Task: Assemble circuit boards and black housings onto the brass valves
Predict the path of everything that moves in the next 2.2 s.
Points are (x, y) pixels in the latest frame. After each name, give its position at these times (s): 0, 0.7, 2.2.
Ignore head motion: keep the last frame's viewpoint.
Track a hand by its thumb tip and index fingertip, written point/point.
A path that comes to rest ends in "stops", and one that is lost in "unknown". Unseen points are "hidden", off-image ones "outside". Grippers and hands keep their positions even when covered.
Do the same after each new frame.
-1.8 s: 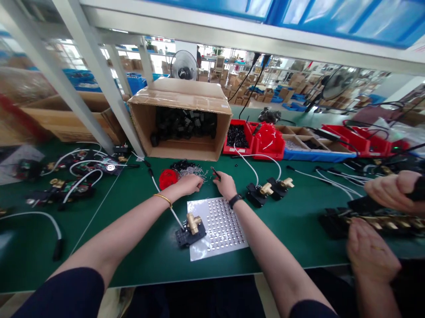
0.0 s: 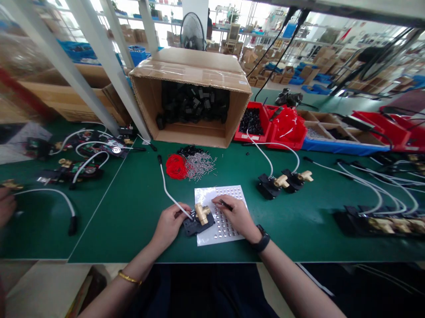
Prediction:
brass valve on black housing with white cable: (199, 219) (200, 218) (192, 215)
black tweezers: (224, 205) (241, 200) (206, 240)
left hand: (190, 212)/(191, 213) (183, 217)/(193, 214) (179, 231)/(179, 232)
right hand: (221, 203)/(214, 203) (232, 205)/(229, 207) (207, 235)/(200, 237)

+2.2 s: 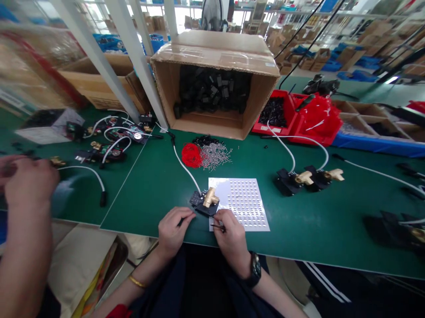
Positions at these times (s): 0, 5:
black tweezers: (218, 226) (203, 197)
left hand: (193, 215)/(194, 216) (182, 218)/(173, 191)
right hand: (219, 221)/(213, 223) (193, 199)/(194, 208)

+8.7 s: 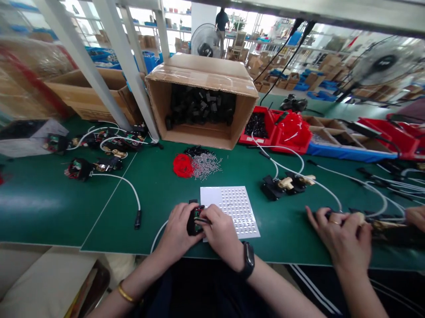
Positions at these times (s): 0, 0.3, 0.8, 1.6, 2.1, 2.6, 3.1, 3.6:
black tweezers: (204, 221) (208, 220) (223, 214) (245, 207) (245, 202) (250, 204) (226, 204) (223, 204)
black housing with green circuit board and white cable: (196, 221) (195, 222) (196, 220) (214, 225) (214, 224) (197, 206) stops
left hand: (201, 230)/(199, 208) (199, 234)/(199, 209) (198, 227)/(201, 212) (216, 233)/(222, 201) (216, 234)/(222, 202) (205, 219)/(193, 193) (204, 221)/(196, 198) (204, 220)/(196, 198)
right hand: (217, 214)/(215, 213) (358, 223)/(326, 216) unknown

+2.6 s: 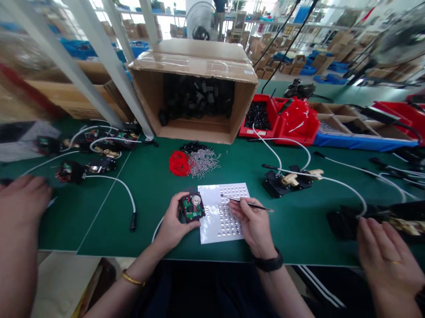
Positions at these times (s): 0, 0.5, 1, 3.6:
black tweezers: (248, 204) (221, 206) (217, 206) (261, 197)
left hand: (200, 221)/(187, 194) (200, 223)/(190, 199) (199, 222)/(190, 198) (197, 211)/(185, 190)
right hand: (237, 200)/(238, 200) (212, 204)/(214, 205) (207, 204)/(209, 205) (250, 197)/(254, 208)

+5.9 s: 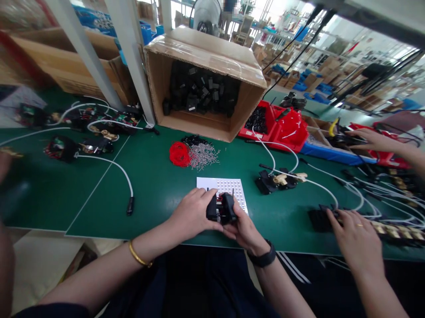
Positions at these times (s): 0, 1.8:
black tweezers: (233, 194) (222, 206)
black housing with green circuit board and white cable: (213, 208) (207, 200)
black plastic housing cover: (228, 208) (210, 201)
left hand: (224, 231)/(218, 193) (207, 187)/(209, 190)
right hand: (231, 202)/(221, 195) (204, 208)/(209, 202)

